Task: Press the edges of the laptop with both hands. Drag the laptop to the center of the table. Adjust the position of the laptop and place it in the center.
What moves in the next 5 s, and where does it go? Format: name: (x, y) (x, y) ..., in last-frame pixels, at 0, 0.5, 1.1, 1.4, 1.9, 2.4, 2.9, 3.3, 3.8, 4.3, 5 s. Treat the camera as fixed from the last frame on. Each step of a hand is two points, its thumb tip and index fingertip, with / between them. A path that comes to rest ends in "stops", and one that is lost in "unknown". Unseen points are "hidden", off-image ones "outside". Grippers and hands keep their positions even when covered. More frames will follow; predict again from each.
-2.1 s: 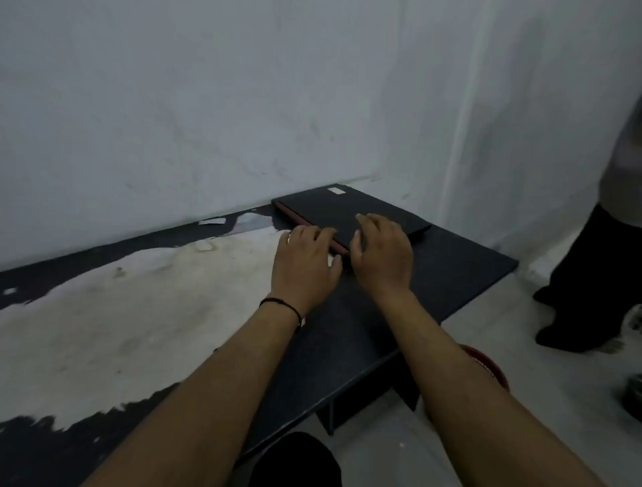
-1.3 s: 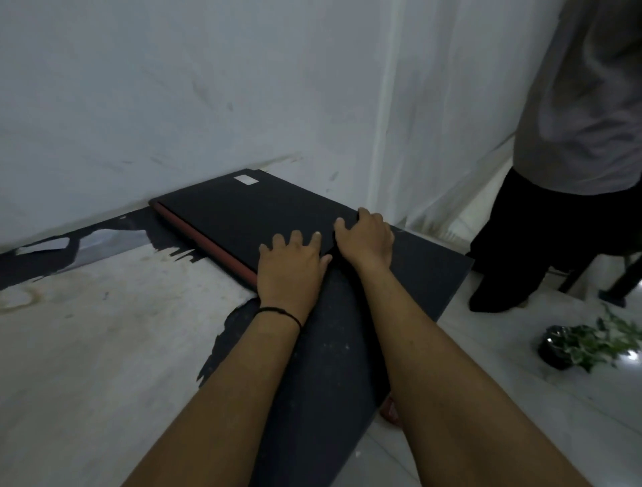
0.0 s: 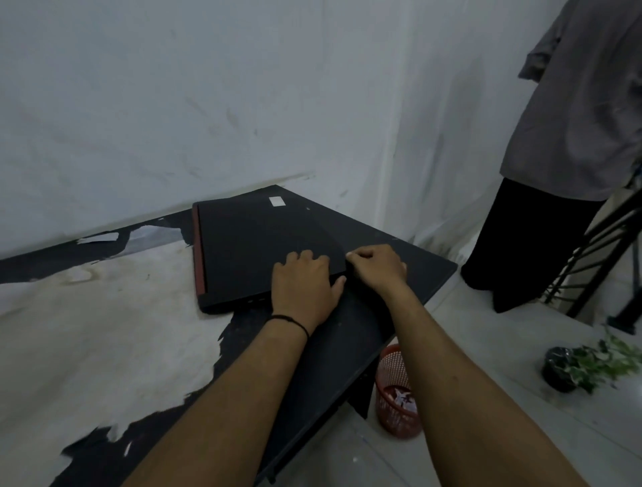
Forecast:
black laptop with red trim: (263, 246) (261, 248) (230, 257) (227, 258) (224, 264) (216, 267) (211, 296) (210, 314) (204, 313) (191, 304) (69, 319)
left hand: (345, 278)/(324, 269) (354, 271)/(327, 244) (305, 306)/(288, 299) (310, 269)/(289, 258) (308, 238)/(291, 235) (310, 251)/(290, 245) (295, 301)/(290, 266) (294, 336)/(281, 290) (246, 331)/(253, 283) (217, 346)/(213, 308) (20, 388)/(45, 314)
right hand: (350, 252)/(344, 257) (352, 246)/(346, 251) (304, 253)/(300, 258) (316, 232)/(319, 231) (299, 208)/(300, 210) (302, 215)/(303, 210) (328, 247)/(337, 239) (345, 271)/(351, 263) (353, 294)/(353, 260) (304, 309)/(280, 271) (199, 327)/(171, 295)

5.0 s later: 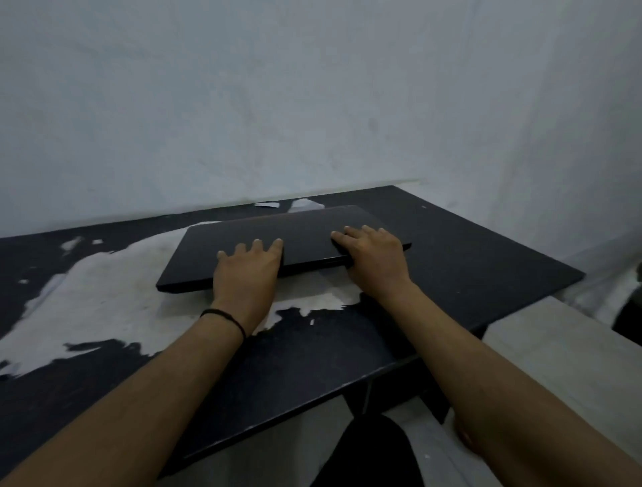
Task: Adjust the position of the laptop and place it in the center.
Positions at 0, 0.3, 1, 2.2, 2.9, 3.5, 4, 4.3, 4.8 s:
black laptop with red trim: (283, 239) (184, 241) (176, 253) (183, 260) (179, 267) (177, 320) (178, 332) (180, 333) (185, 331)
left hand: (256, 272)/(272, 233) (149, 285)/(169, 237) (156, 296)/(163, 253) (132, 289)/(114, 279) (129, 308)/(86, 299) (107, 404)/(48, 373) (104, 427)/(46, 402) (104, 432)/(47, 404) (107, 428)/(53, 400)
right hand: (352, 266)/(337, 240) (268, 263)/(251, 239) (242, 284)/(234, 252) (231, 267)/(251, 252) (242, 274)/(278, 261) (263, 344)/(303, 315) (292, 321)/(324, 307) (289, 325)/(320, 313) (291, 327)/(322, 308)

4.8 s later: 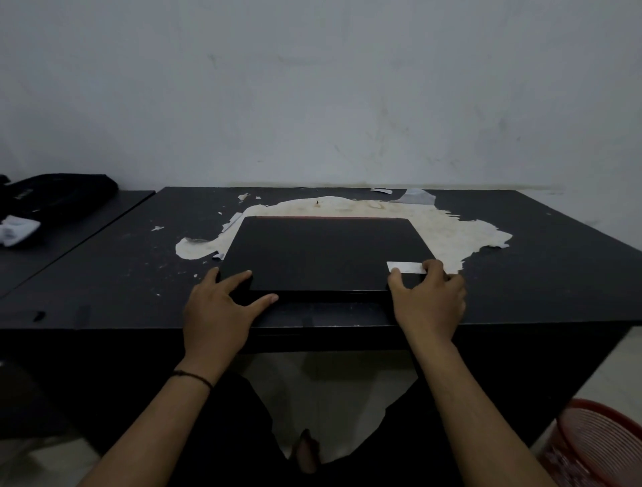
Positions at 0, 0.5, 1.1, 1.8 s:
left hand: (275, 296)/(249, 274) (327, 292)/(307, 261) (332, 291)/(302, 263) (320, 290)/(309, 269)
right hand: (398, 272)/(425, 268) (354, 290)/(365, 268) (350, 292)/(387, 263) (357, 289)/(371, 270)

